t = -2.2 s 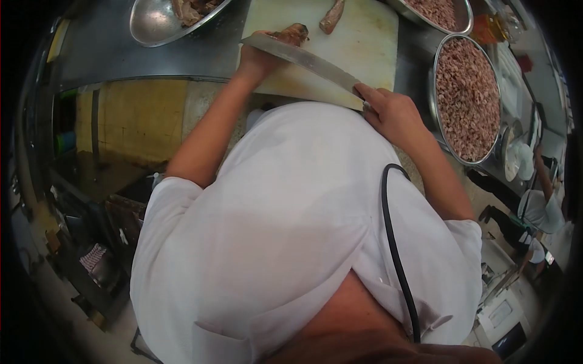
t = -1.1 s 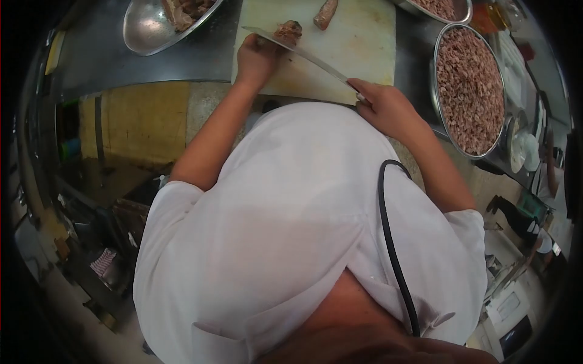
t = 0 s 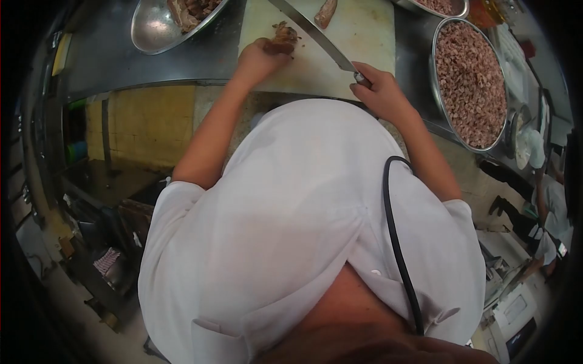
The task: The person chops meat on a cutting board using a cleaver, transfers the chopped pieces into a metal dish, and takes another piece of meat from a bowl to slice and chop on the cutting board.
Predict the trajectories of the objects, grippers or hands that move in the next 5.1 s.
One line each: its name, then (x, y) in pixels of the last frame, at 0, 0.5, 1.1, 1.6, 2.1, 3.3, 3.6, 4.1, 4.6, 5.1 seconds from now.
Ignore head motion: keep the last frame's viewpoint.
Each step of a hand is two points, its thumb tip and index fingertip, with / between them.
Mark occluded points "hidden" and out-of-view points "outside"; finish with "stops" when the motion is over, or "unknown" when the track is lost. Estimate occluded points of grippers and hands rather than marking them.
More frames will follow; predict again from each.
steel cleaver: (315, 34) (304, 54) (318, 52) (297, 52) (273, 37) (298, 55) (299, 52) (277, 38) (309, 49) (270, 41)
browned meat chunk: (281, 42) (278, 49) (302, 55) (288, 63) (288, 70) (270, 49) (270, 50) (280, 57) stops
left hand: (286, 57)/(272, 42) (287, 53)/(284, 52) (297, 37)/(306, 41) (288, 39)/(298, 44) (283, 53)/(283, 50) (275, 51)/(263, 52) (274, 50)/(264, 51) (280, 62)/(271, 56) (278, 69)/(272, 55) (277, 71)/(272, 56)
right hand: (357, 88)/(350, 68) (361, 98)/(351, 78) (361, 101)/(353, 77) (353, 93)/(344, 74) (320, 67)/(316, 60) (356, 97)/(346, 78) (356, 92)/(348, 76) (323, 68)/(326, 66) (363, 94)/(358, 85) (314, 72)/(317, 71)

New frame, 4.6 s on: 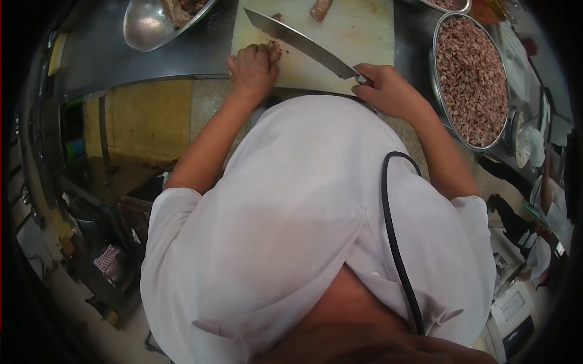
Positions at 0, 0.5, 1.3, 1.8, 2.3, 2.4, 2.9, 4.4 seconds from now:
steel cleaver: (303, 44) (263, 35) (315, 44) (351, 63) (326, 58) (321, 57) (287, 40) (376, 43)
browned meat chunk: (272, 51) (273, 55) (242, 43) (272, 4) (263, 11) stops
long pink meat strip: (321, 8) (321, 8) (321, 8) (321, 8) (321, 8) (321, 8) (321, 8) (294, 28)
small meat trimmings: (277, 17) (277, 17) (277, 17) (277, 17) (291, 38) (287, 36) hidden hidden
left hand: (272, 64)/(266, 50) (271, 66)/(266, 50) (242, 24)/(251, 20) (287, 18)/(279, 9) (308, 48)/(292, 31) (308, 44)/(288, 26) outside (276, 34)/(285, 37)
right hand: (360, 90)/(354, 80) (309, 67)/(312, 65) (358, 77)/(358, 65) (382, 109)/(383, 110) (351, 105)/(349, 105) (345, 105)/(344, 105) (317, 83)/(316, 82) (385, 95)/(385, 95)

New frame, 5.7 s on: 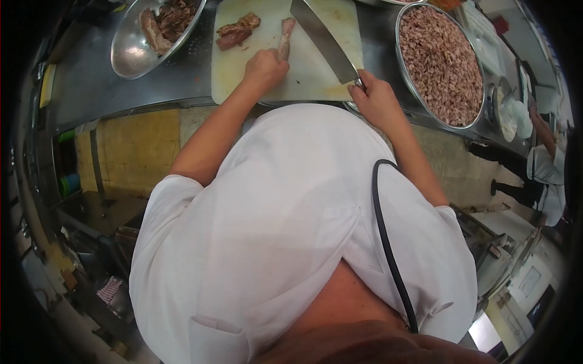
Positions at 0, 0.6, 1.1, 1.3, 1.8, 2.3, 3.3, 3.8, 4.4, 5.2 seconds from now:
steel cleaver: (325, 42) (316, 44) (308, 42) (299, 33) (309, 36) (288, 20) (288, 27) (308, 39) (307, 51) (314, 45)
long pink meat strip: (284, 44) (290, 62) (291, 64) (291, 65) (293, 59) (291, 62) (298, 71) (287, 52) (288, 53) (300, 52)
left hand: (283, 62)/(276, 62) (295, 26)/(286, 25) (293, 31)/(288, 31) (294, 32)/(286, 30) (285, 29)/(284, 26) (286, 35)/(286, 31) (297, 53)/(289, 51) (275, 40)/(268, 34) (284, 48)/(283, 41) (294, 47)/(293, 40)
right hand: (353, 88)/(358, 82) (338, 87)/(347, 84) (332, 85)/(339, 83) (321, 67)/(325, 66) (331, 76)/(338, 75) (306, 51)/(313, 52) (306, 61)/(312, 60) (330, 76)/(338, 75) (341, 93)/(347, 93) (340, 85)/(350, 86)

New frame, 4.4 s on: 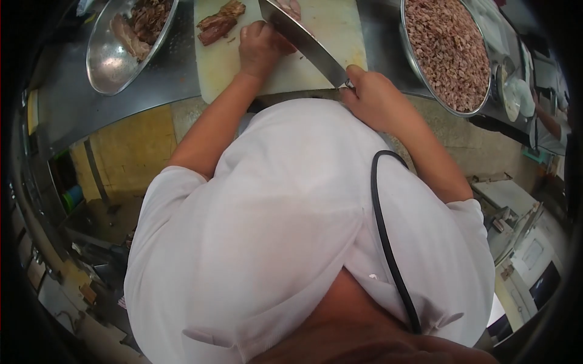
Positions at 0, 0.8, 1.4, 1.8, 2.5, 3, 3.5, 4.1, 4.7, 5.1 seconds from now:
steel cleaver: (304, 42) (312, 33) (284, 16) (303, 33) (285, 21) (292, 34) (293, 30) (277, 20) (286, 42) (292, 34)
browned meat chunk: (220, 23) (220, 23) (220, 23) (220, 23) (220, 23) (220, 23) (220, 23) (220, 23) (223, 15) (271, 45)
long pink meat strip: (281, 42) (294, 40) (293, 45) (292, 45) (288, 45) (289, 45) (288, 45) (286, 45) hidden hidden
left hand: (276, 35)/(273, 28) (288, 34)/(286, 26) (287, 38)/(286, 30) (284, 37)/(282, 32) (282, 39)/(280, 33) (282, 40)/(281, 35) (280, 40)/(278, 36) (282, 42)/(280, 38) (227, 16)/(219, 10) (263, 35)/(245, 32)
right hand: (347, 89)/(353, 87) (345, 78)/(356, 78) (307, 50)/(317, 48) (332, 74)/(344, 72) (305, 46)/(315, 46) (324, 79)/(333, 76) (320, 68)/(332, 66) (306, 60)/(312, 56) (326, 81)/(337, 83) (328, 78)/(333, 73)

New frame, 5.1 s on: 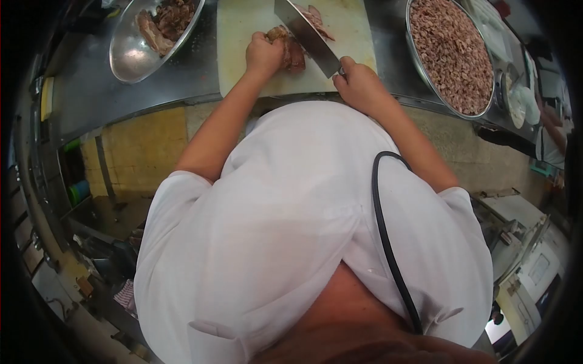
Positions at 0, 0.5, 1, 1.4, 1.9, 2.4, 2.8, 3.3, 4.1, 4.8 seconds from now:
steel cleaver: (308, 36) (301, 40) (289, 30) (298, 42) (295, 36) (287, 38) (283, 30) (287, 38) (294, 43) (279, 31)
left hand: (281, 39)/(264, 36) (282, 42)/(282, 32) (281, 43)/(277, 31) (280, 42)/(278, 31) (279, 43)/(276, 33) (278, 42)/(275, 35) (276, 40)/(270, 35) stops
right hand: (340, 77)/(345, 74) (338, 83)/(343, 79) (317, 59)/(324, 54) (335, 85)/(341, 82) (324, 69)/(332, 65) (318, 72)/(324, 68) (308, 57)/(316, 50) (320, 72)/(324, 70) (336, 83)/(342, 79) (308, 55)/(313, 50)

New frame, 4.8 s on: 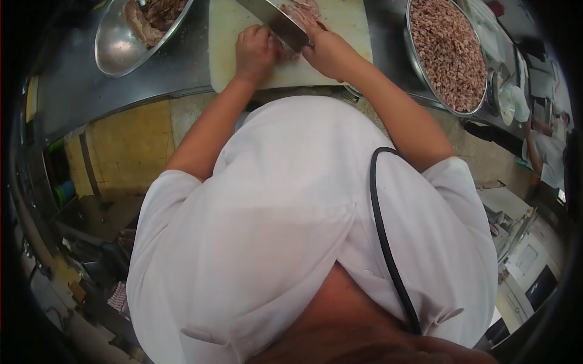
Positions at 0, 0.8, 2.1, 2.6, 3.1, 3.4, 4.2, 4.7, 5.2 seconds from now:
steel cleaver: (277, 22) (303, 42) (274, 16) (361, 29) (347, 30) (348, 30) (352, 22) (352, 21) (338, 9)
left hand: (271, 38)/(268, 30) (274, 35)/(271, 28) (271, 29)/(266, 25) (329, 34)/(310, 1) (334, 37)/(315, 2) (327, 33)/(300, 4) (324, 19)/(310, 2) (318, 17)/(309, 5) (314, 14)/(308, 6)
right hand: (307, 48)/(311, 42) (350, 87)/(356, 85) (307, 53)/(311, 46) (378, 74)/(382, 73) (372, 74)/(369, 69) (376, 73)/(370, 69) (376, 67)/(375, 63) (383, 64)/(386, 61) (370, 48)/(366, 47)

